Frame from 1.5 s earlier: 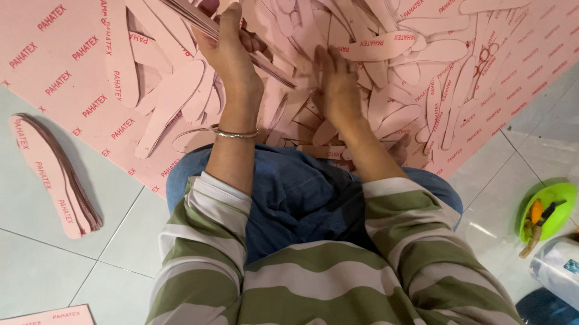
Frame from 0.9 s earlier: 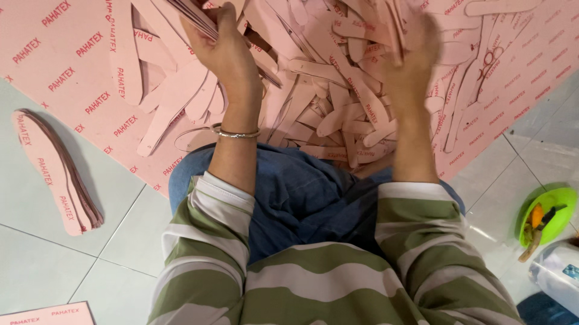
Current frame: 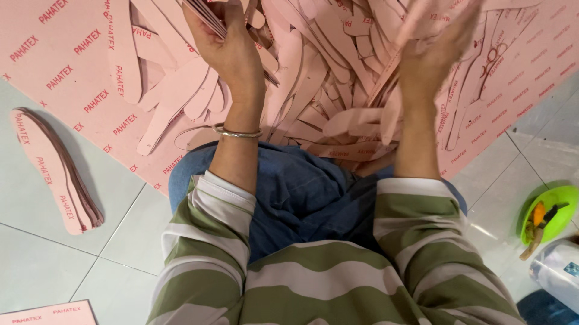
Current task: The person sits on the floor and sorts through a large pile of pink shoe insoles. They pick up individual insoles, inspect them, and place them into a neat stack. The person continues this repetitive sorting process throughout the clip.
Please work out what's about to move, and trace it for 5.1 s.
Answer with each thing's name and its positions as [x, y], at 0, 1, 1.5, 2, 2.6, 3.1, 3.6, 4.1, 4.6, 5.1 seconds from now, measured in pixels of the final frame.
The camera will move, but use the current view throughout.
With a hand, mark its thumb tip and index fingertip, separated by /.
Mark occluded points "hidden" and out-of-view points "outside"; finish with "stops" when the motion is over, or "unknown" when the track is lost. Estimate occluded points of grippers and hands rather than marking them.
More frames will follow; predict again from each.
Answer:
stack of pink insoles: [213, 20] [228, 20] [234, 20] [209, 25] [291, 8] outside outside [252, 5] [248, 16] [275, 21]
handful of pink insoles: [405, 41] [403, 26] [403, 248] hidden hidden hidden hidden hidden hidden hidden
left hand: outside [250, 1]/[244, 2] [255, 5]/[250, 7] [224, 3]/outside [288, 20]/outside [302, 20]/outside outside outside [271, 10]/outside [289, 28]/[285, 12]
right hand: [412, 39]/[474, 3] [397, 41]/[400, 23] [430, 212]/[409, 209] [352, 74]/[360, 36] [338, 33]/outside outside unknown

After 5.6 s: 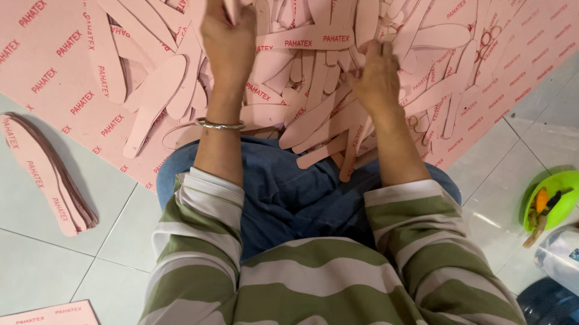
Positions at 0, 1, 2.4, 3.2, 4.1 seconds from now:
stack of pink insoles: [233, 11] [299, 30] [261, 25] [247, 19] [239, 16]
pink insole with red print: [303, 39] [415, 40] [327, 36] [308, 21] [313, 31]
left hand: [250, 8]/outside [295, 59]/[283, 38] [295, 14]/[284, 6] outside/[265, 8] outside/[266, 4]
right hand: [343, 80]/[360, 59] [414, 65]/[424, 55] [355, 80]/[350, 72] [362, 62]/[359, 42] [355, 74]/[351, 59]

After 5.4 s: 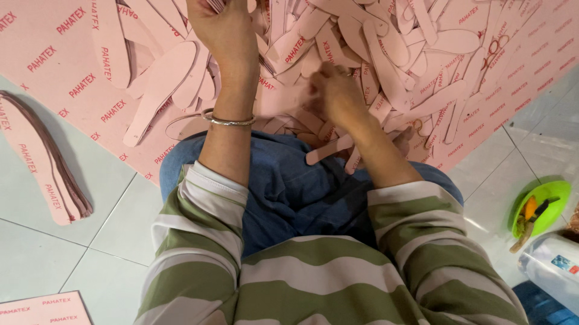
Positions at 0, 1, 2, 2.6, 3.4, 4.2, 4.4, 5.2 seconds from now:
stack of pink insoles: [217, 7] [290, 20] [257, 10] [173, 6] [205, 6] [206, 4] [207, 4] [292, 19]
pink insole: hidden [337, 33] [302, 22] [262, 1] [270, 8] [273, 13] [273, 13] [332, 37]
handful of pink insoles: hidden hidden hidden [355, 35] [388, 28] hidden hidden hidden
left hand: outside [328, 23]/[323, 11] [288, 3]/outside outside/[203, 3] outside outside outside [316, 34]/[316, 25]
right hand: [309, 105]/[313, 89] [345, 49]/[344, 44] [306, 113]/[309, 76] [359, 52]/[360, 41] [390, 39]/[383, 28] [313, 94]/[339, 61] [324, 88]/[337, 60] [421, 28]/[407, 28]

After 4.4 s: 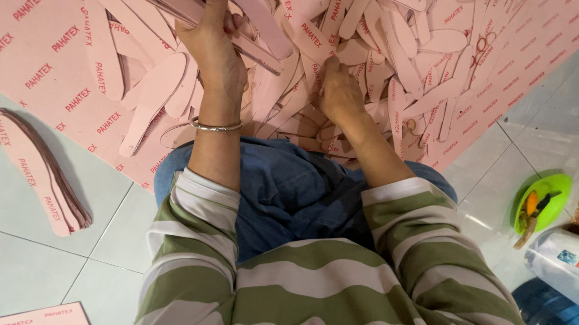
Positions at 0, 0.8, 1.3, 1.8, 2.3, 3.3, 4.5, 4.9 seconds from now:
stack of pink insoles: [199, 16] [283, 27] [316, 47] [303, 40] [296, 37] [151, 2] [3, 106] [2, 132]
pink insole: [264, 22] [323, 42] [335, 71] [323, 46] [324, 43] hidden hidden hidden
pink insole: hidden [360, 59] [369, 61] [352, 40] [352, 37] hidden hidden hidden
large handful of pink insoles: hidden hidden hidden hidden hidden hidden [217, 31] outside
left hand: outside/[217, 8] [307, 40]/[306, 31] [333, 81]/[328, 74] [321, 60]/[320, 45] [322, 57]/[312, 49] outside outside outside
right hand: [319, 92]/[331, 64] [409, 30]/[396, 30] [404, 17]/[380, 22] [340, 53]/[341, 39] [339, 48]/[340, 29] [305, 80]/[311, 28] [209, 58]/[185, 52] outside

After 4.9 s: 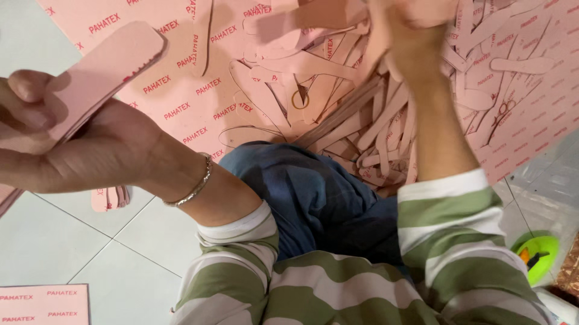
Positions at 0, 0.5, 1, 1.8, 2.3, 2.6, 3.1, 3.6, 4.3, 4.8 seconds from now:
stack of pink insoles: [68, 99] [76, 92] [89, 82] [94, 80] [88, 76] [83, 72] [114, 47] [260, 33] [252, 37] [367, 74]
large handful of pink insoles: [389, 18] [460, 68] hidden hidden hidden hidden hidden hidden hidden hidden
pink insole: hidden hidden hidden hidden hidden hidden hidden [360, 71] [362, 75] [388, 107]
left hand: outside/[37, 133] outside/[38, 83] [30, 49]/[46, 43] [49, 44]/[55, 35] [53, 40]/[47, 26] [49, 42]/[45, 22] [88, 3]/[118, 11] [285, 15]/[282, 22] [268, 15]/[264, 17] [365, 102]/[360, 89]
right hand: [404, 6]/outside [504, 78]/[559, 53] [303, 77]/[287, 13] [299, 89]/[306, 23] unknown

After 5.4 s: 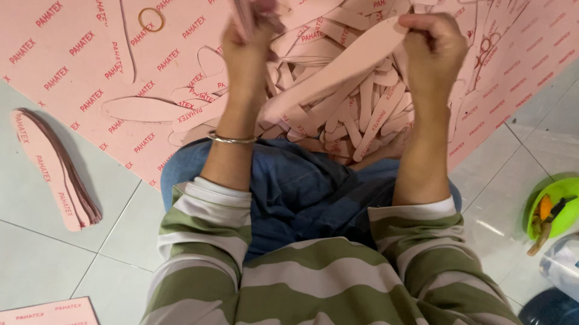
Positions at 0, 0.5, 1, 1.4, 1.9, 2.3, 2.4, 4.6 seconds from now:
stack of pink insoles: [244, 20] [219, 23] [299, 34] [283, 38] [257, 36] [239, 31] [221, 31] [223, 28]
pink insole: [339, 69] [325, 65] hidden hidden hidden hidden hidden hidden
pink insole: hidden hidden [326, 73] [323, 52] [305, 35] [307, 23] [326, 17] hidden
left hand: [269, 20]/[269, 7] [239, 5]/outside [318, 61]/[313, 45] [313, 50]/[309, 36] [280, 19]/[272, 10] [253, 11]/[245, 6] [239, 5]/[233, 1] [249, 5]/[242, 4]
right hand: [412, 32]/[407, 20] [287, 135]/[299, 102] [358, 50]/[354, 36] [376, 32]/[354, 29] [331, 75]/[325, 60] [353, 63]/[348, 47] [371, 51]/[366, 37] outside

